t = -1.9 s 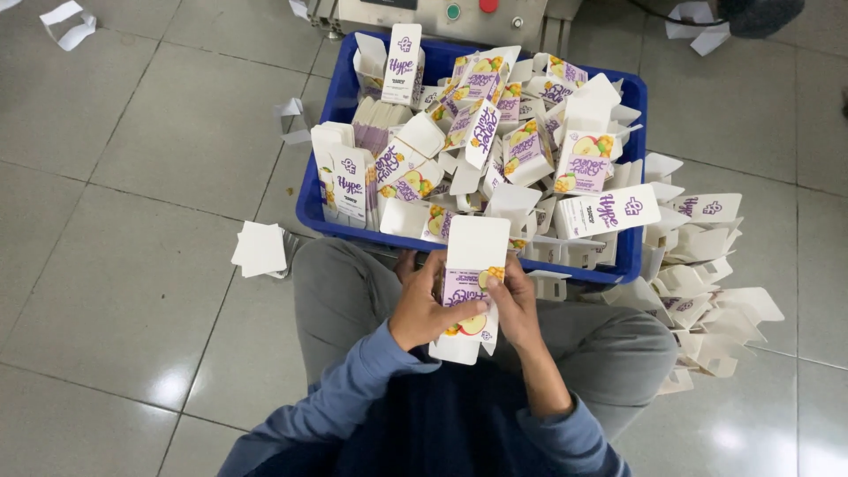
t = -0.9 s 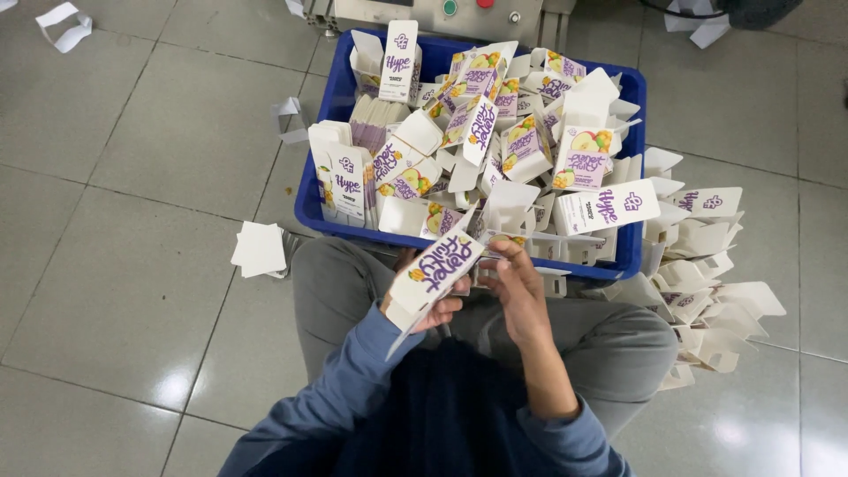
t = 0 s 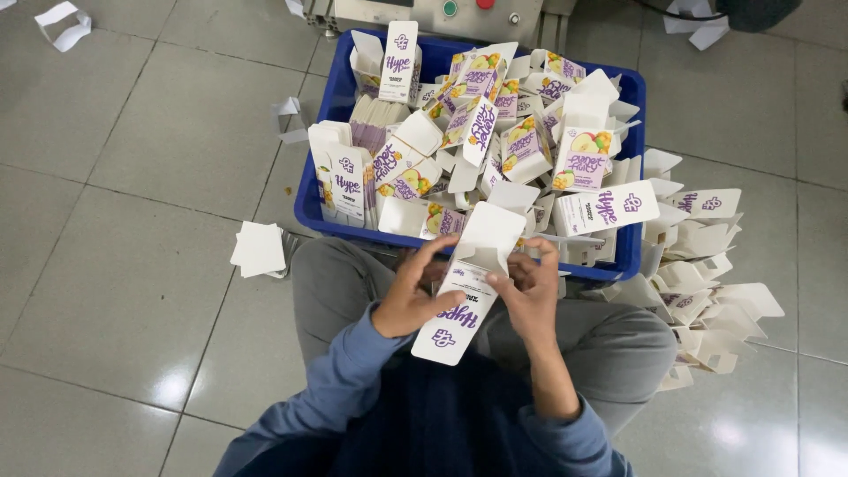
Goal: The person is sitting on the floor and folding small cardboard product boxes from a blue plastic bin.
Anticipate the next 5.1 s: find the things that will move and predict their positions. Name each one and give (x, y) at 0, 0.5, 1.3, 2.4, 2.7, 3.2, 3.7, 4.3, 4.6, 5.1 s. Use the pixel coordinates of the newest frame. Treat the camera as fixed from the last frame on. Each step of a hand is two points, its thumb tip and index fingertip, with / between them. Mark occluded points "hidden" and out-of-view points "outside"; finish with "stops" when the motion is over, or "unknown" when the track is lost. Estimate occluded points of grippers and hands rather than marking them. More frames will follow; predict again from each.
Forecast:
white and purple fruit-print carton: (468, 281) (461, 303) (453, 311) (448, 308) (449, 308) (449, 312) (452, 310) (453, 310) (451, 289) (433, 306)
left hand: (463, 294)/(454, 239) (477, 300)/(466, 265) (483, 328)/(444, 236) (472, 319)/(438, 228) (473, 317)/(441, 228) (479, 320)/(446, 230) (479, 315)/(461, 252) (480, 309)/(459, 254) (441, 269)/(446, 255) (418, 269)/(417, 244)
right hand: (488, 276)/(523, 242) (484, 279)/(506, 276) (475, 273)/(475, 257) (481, 277)/(473, 246) (488, 273)/(480, 261) (476, 285)/(478, 266) (477, 279)/(483, 266) (481, 268)/(474, 261) (484, 276)/(469, 243) (454, 353)/(447, 285)

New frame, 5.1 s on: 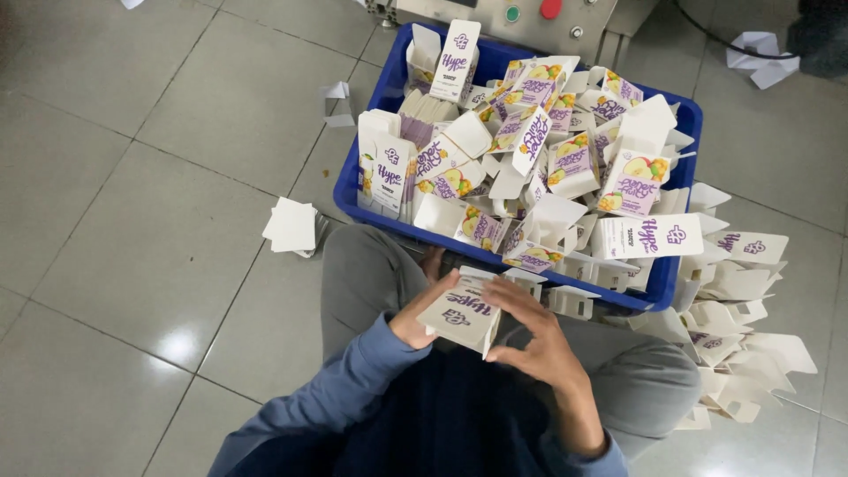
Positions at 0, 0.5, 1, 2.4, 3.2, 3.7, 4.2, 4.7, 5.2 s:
white and purple fruit-print carton: (464, 313) (525, 303) (517, 317) (457, 316) stops
white cardboard divider insert: hidden (298, 211) (290, 218) (571, 303) (584, 345) (657, 382) (652, 392) (652, 395) (671, 398)
white cardboard divider insert: hidden hidden hidden (567, 305) (579, 347) (651, 383) (645, 394) (646, 396) (663, 399)
left hand: (450, 273)/(450, 247) (318, 212)/(302, 203) (315, 237)/(264, 227) (574, 324)/(567, 271) (601, 354)/(601, 342) (645, 361)/(654, 350) (646, 374)/(643, 372) (644, 366)/(639, 363) (683, 378)/(704, 355)
right hand: (482, 363)/(482, 294) (594, 321)/(525, 296) (579, 331)/(522, 310) (537, 323)/(600, 285) (567, 375)/(623, 315) (651, 407)/(681, 357) (676, 393)/(671, 394) (693, 418)/(710, 391) (680, 405)/(679, 392)

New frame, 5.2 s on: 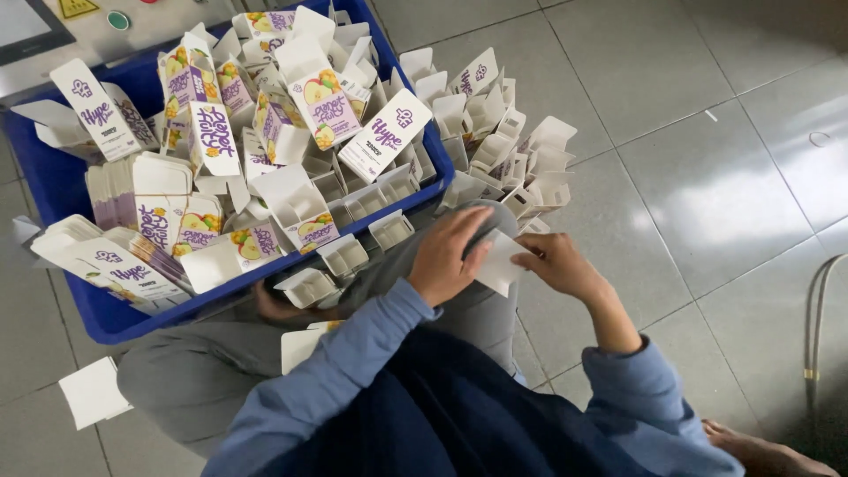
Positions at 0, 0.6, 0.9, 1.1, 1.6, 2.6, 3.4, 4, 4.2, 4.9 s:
white and purple fruit-print carton: (303, 344) (303, 344) (303, 344) (303, 344) (303, 344) (333, 342) (352, 330) (322, 267) (316, 282) (314, 280)
white cardboard divider insert: (500, 261) (497, 267) (495, 275) (499, 275) (422, 301) (407, 318) (411, 342) (442, 245) (486, 231) (458, 218)
white cardboard divider insert: (500, 264) (498, 269) (496, 277) (499, 277) (421, 305) (404, 323) (374, 330) stops
left hand: (489, 244)/(490, 214) (486, 250)/(482, 250) (470, 266)/(489, 257) (467, 266)/(492, 256) (335, 270)/(338, 245) (316, 379)/(312, 312) (318, 343)/(341, 280) (343, 300)/(299, 262) (327, 308)/(294, 273) (321, 307)/(289, 274)
right hand: (515, 258)/(509, 247) (511, 253)/(508, 254) (525, 286)/(503, 267) (525, 277)/(506, 263) (437, 282)/(436, 276) (407, 297)/(414, 304) (410, 332)/(410, 326) (447, 234)/(454, 231) (514, 222)/(509, 213) (471, 246)/(482, 223)

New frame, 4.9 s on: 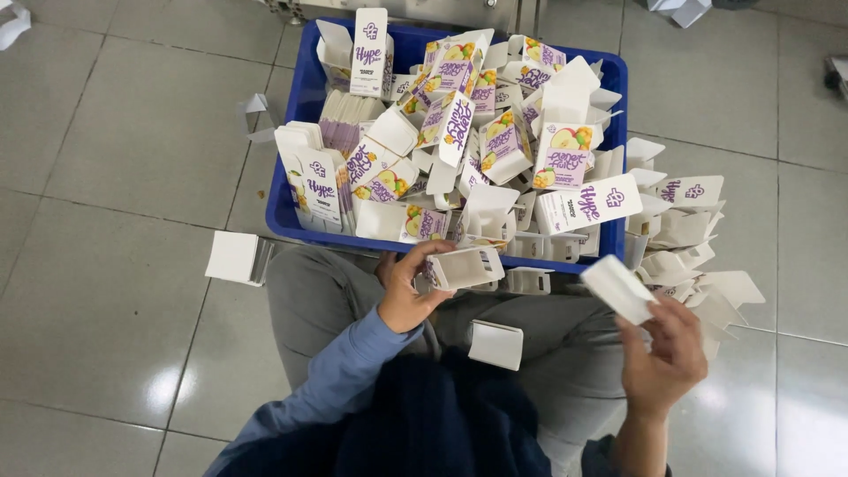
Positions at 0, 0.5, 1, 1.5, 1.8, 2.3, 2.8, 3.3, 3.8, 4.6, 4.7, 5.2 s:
white and purple fruit-print carton: (464, 268) (466, 272) (452, 264) (442, 263) (437, 269) (455, 295) (540, 57) (514, 84) stops
white cardboard divider insert: (619, 289) hidden hidden hidden hidden (455, 301) hidden hidden hidden hidden hidden hidden
white and purple fruit-print carton: (438, 276) (438, 276) (438, 276) (438, 276) (438, 276) (438, 276) (438, 276) (438, 276) (438, 276) (426, 274) (426, 278) (424, 265)
white and purple fruit-print carton: (484, 269) (484, 269) (484, 269) (484, 269) (484, 269) (484, 269) (484, 269) (484, 269) (484, 269) (479, 280) (477, 289) (468, 317)
left hand: (453, 292)/(449, 251) (447, 293)/(459, 258) (443, 282)/(441, 257) (450, 278)/(430, 259) (445, 294)/(431, 258) (446, 340)/(429, 265) (365, 263)/(335, 238) (355, 262)/(332, 240) (418, 275)/(416, 253) (415, 270)/(418, 266) (416, 272)/(420, 270) (396, 253)/(404, 247)
right hand: (615, 320)/(643, 307) (486, 298)/(463, 283) (465, 272)/(460, 284) (453, 275)/(440, 276) (444, 303)/(439, 302) (483, 324)/(472, 265) (566, 80)/(560, 42) (563, 160)/(558, 129) (504, 338)/(511, 310) (498, 286)/(494, 284) (494, 297)/(489, 297) (487, 306)/(483, 276)

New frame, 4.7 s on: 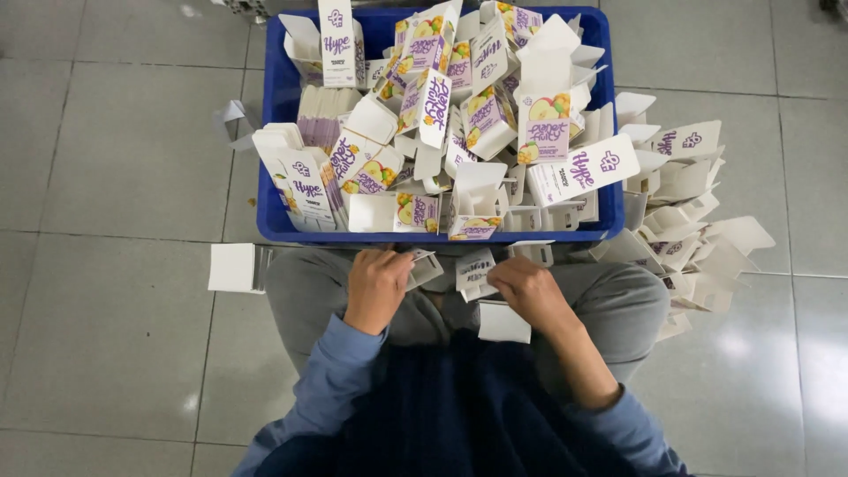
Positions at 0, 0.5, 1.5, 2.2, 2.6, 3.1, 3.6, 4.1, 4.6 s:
white and purple fruit-print carton: (421, 269) (414, 258) (452, 93) stops
white and purple fruit-print carton: (474, 274) (462, 307) (533, 273) (522, 7) (502, 36) stops
white and purple fruit-print carton: (531, 253) (531, 253) (531, 253) (531, 253) (531, 253) (531, 253) (527, 249) (579, 235) (700, 55)
left hand: (412, 264)/(416, 261) (384, 249)/(391, 241) (410, 134)/(382, 99) (329, 217)/(320, 203) (332, 218)/(323, 204) (328, 220)/(320, 205) (332, 212)/(324, 201) (336, 217)/(327, 203) (341, 214)/(333, 201)
right hand: (495, 280)/(489, 280) (484, 292)/(475, 262) (596, 280)/(601, 234) (529, 51)/outside (521, 70)/(547, 22) (662, 101)/(671, 71) (538, 246)/(539, 239) (640, 215)/(652, 193) (738, 59)/(756, 35)

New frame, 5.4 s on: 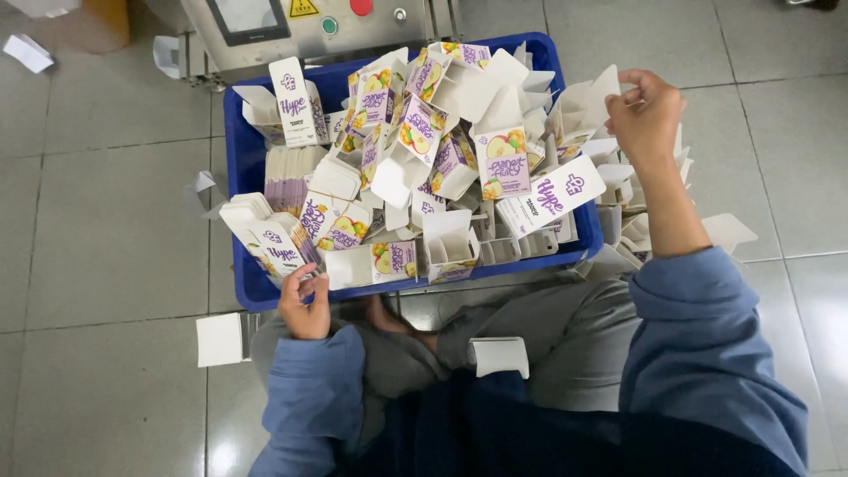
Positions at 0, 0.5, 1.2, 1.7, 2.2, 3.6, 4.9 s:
white cardboard divider insert: (500, 356) (500, 356) (499, 355) (499, 360) (485, 368) hidden hidden
white and purple fruit-print carton: (583, 109) (577, 129) stops
white and purple fruit-print carton: (280, 250) (280, 250) (285, 239) (276, 240) (276, 289) (436, 331) (443, 325)
left hand: (325, 280)/(314, 267) (319, 278)/(307, 266) (310, 247)/(239, 235) (307, 243)/(222, 233) (299, 284)/(182, 271) (436, 343)/(383, 289) (429, 350)/(385, 283)
right hand: (612, 100)/(618, 80) (623, 112)/(640, 90) (510, 348)/(506, 332) (513, 347)/(511, 327) (511, 334)/(511, 310) (455, 322)/(459, 273) (468, 325)/(476, 271)

